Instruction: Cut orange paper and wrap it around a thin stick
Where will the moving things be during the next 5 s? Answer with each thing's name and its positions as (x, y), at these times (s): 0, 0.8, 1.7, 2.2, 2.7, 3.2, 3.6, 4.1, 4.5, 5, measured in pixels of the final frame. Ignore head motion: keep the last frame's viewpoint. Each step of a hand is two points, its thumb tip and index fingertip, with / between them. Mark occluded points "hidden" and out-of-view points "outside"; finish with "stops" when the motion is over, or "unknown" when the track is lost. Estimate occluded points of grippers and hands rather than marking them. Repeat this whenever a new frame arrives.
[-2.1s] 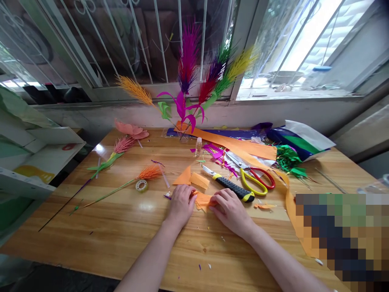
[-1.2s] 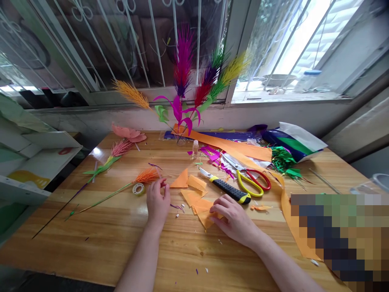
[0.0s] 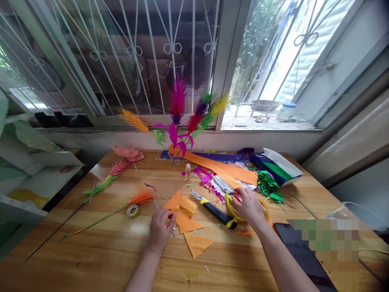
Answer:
magenta paper strip: (203, 175) (214, 178) (218, 213) (232, 211) stops
small magenta paper scrap: hidden (211, 175) (194, 197) (198, 214) (195, 214) (193, 212) (199, 216) (197, 213) (199, 216) (204, 218)
left hand: (174, 216)/(173, 218) (173, 213)/(175, 213) (199, 201)/(200, 200) (199, 217)/(204, 214) (193, 215)/(197, 222) (194, 215)/(197, 219) (201, 221)/(203, 220) (196, 216)/(200, 215) (198, 214)/(203, 218) (203, 219)/(203, 228)
right hand: (234, 196)/(234, 193) (220, 173)/(218, 173) (223, 184)/(225, 173) (202, 206)/(203, 209) (198, 214)/(197, 209) (198, 220)/(196, 223) (200, 214)/(201, 212) (199, 216)/(203, 228) (200, 214)/(204, 226) (206, 216)/(209, 224)

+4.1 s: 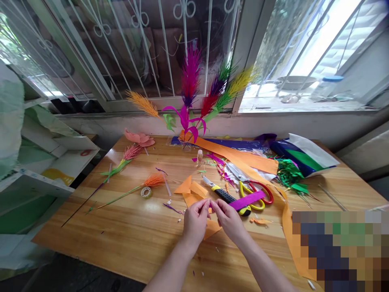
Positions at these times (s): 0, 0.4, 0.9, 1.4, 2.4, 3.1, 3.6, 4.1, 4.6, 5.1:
magenta paper strip: (247, 200) (247, 200) (247, 200) (238, 205) (236, 198) (246, 207) stops
small magenta paper scrap: (210, 200) (212, 202) (217, 205) (222, 174) hidden hidden hidden hidden hidden hidden
white tissue wad: (233, 173) (233, 173) (233, 173) (233, 173) (237, 170) (233, 178) (237, 179) (227, 180) (222, 182) (220, 187)
left hand: (209, 202)/(212, 201) (211, 201)/(216, 204) (217, 205)/(216, 214) (226, 176)/(220, 181) (227, 159)/(224, 163) (219, 186)/(213, 185) (220, 183)/(219, 189) (213, 174)/(213, 183) (203, 191)/(207, 194) (195, 209)/(201, 211)
right hand: (211, 203)/(216, 214) (213, 201)/(216, 212) (220, 203)/(223, 211) (252, 187)/(254, 183) (254, 189)/(258, 183) (223, 189)/(216, 185) (221, 189)/(222, 189) (226, 173)/(226, 182) (209, 195)/(206, 188) (196, 212)/(197, 206)

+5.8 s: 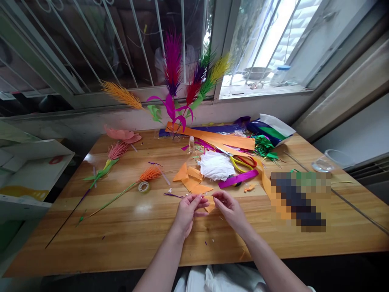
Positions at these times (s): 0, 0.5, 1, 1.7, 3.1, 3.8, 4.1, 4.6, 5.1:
left hand: (202, 195)/(203, 197) (195, 195)/(198, 198) (196, 198)/(198, 196) (201, 208)/(205, 202) (205, 209)/(208, 208) (204, 208)/(207, 206) (204, 208)/(207, 205) (211, 221)/(209, 204) (212, 220)/(209, 201)
right hand: (215, 198)/(213, 196) (207, 198)/(206, 196) (202, 202)/(199, 201) (214, 206)/(211, 209) (211, 205)/(210, 206) (211, 205)/(209, 206) (211, 205)/(208, 207) (211, 204)/(208, 205) (212, 202)/(209, 203)

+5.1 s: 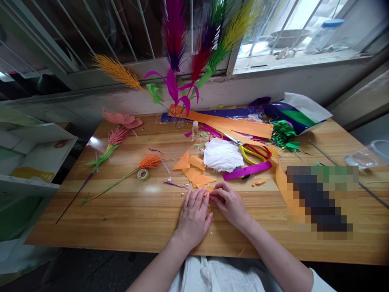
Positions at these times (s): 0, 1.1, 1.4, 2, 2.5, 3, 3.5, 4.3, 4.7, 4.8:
orange paper triangle for rolling: (208, 193) (209, 187) (213, 187) (212, 183) (208, 182) (213, 201) (215, 204) (214, 207) (212, 204) (211, 205)
left hand: (211, 214)/(210, 194) (210, 205)/(211, 188) (210, 202)/(212, 184) (211, 197)/(212, 182) (204, 188)/(198, 174) (214, 195)/(218, 195) (213, 192)/(219, 192) (212, 190)/(222, 192) (211, 189)/(216, 190) (209, 188)/(214, 189)
right hand: (213, 195)/(210, 195) (214, 192)/(213, 190) (215, 191)/(213, 186) (216, 188)/(213, 184) (217, 183)/(215, 183) (216, 203)/(205, 201) (213, 199)/(210, 204) (214, 203)/(205, 209) (208, 202)/(200, 211) (207, 203)/(200, 212)

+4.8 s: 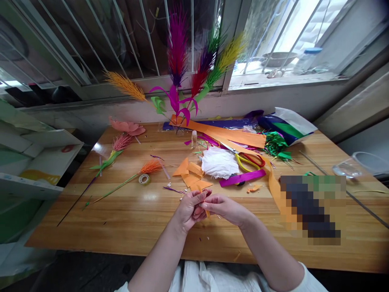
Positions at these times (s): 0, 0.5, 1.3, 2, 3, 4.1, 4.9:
orange paper triangle for rolling: (207, 208) (204, 212) (202, 207) (202, 201) (199, 205) stops
left hand: (205, 193)/(210, 193) (203, 195)/(207, 194) (199, 189)/(201, 190) (198, 189)/(205, 188) (195, 191)/(200, 191) (193, 187)/(194, 189) (195, 191)/(198, 191)
right hand: (203, 206)/(197, 215) (202, 207)/(196, 221) (201, 209)/(196, 222) (203, 211)/(197, 224) (201, 204)/(192, 214) (200, 213)/(193, 220) (203, 215)/(197, 224)

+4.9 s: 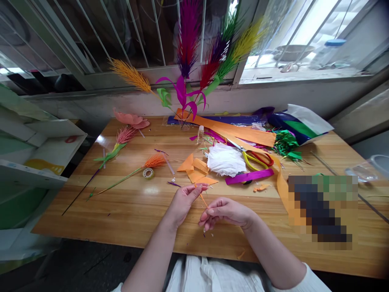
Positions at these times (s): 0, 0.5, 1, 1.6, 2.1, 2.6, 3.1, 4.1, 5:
left hand: (203, 188)/(206, 188) (200, 185)/(198, 185) (201, 184)/(200, 184) (206, 189)/(205, 188) (206, 189)/(205, 188) (206, 189)/(205, 189) (205, 189)/(204, 190) (203, 188)/(201, 189) (203, 196)/(200, 201)
right hand: (210, 213)/(203, 221) (204, 212)/(206, 215) (211, 203)/(208, 203) (207, 205)/(206, 206) (208, 200)/(205, 201) (207, 203)/(206, 207) (206, 202)/(208, 208) (205, 204)/(212, 208) (207, 204)/(218, 205)

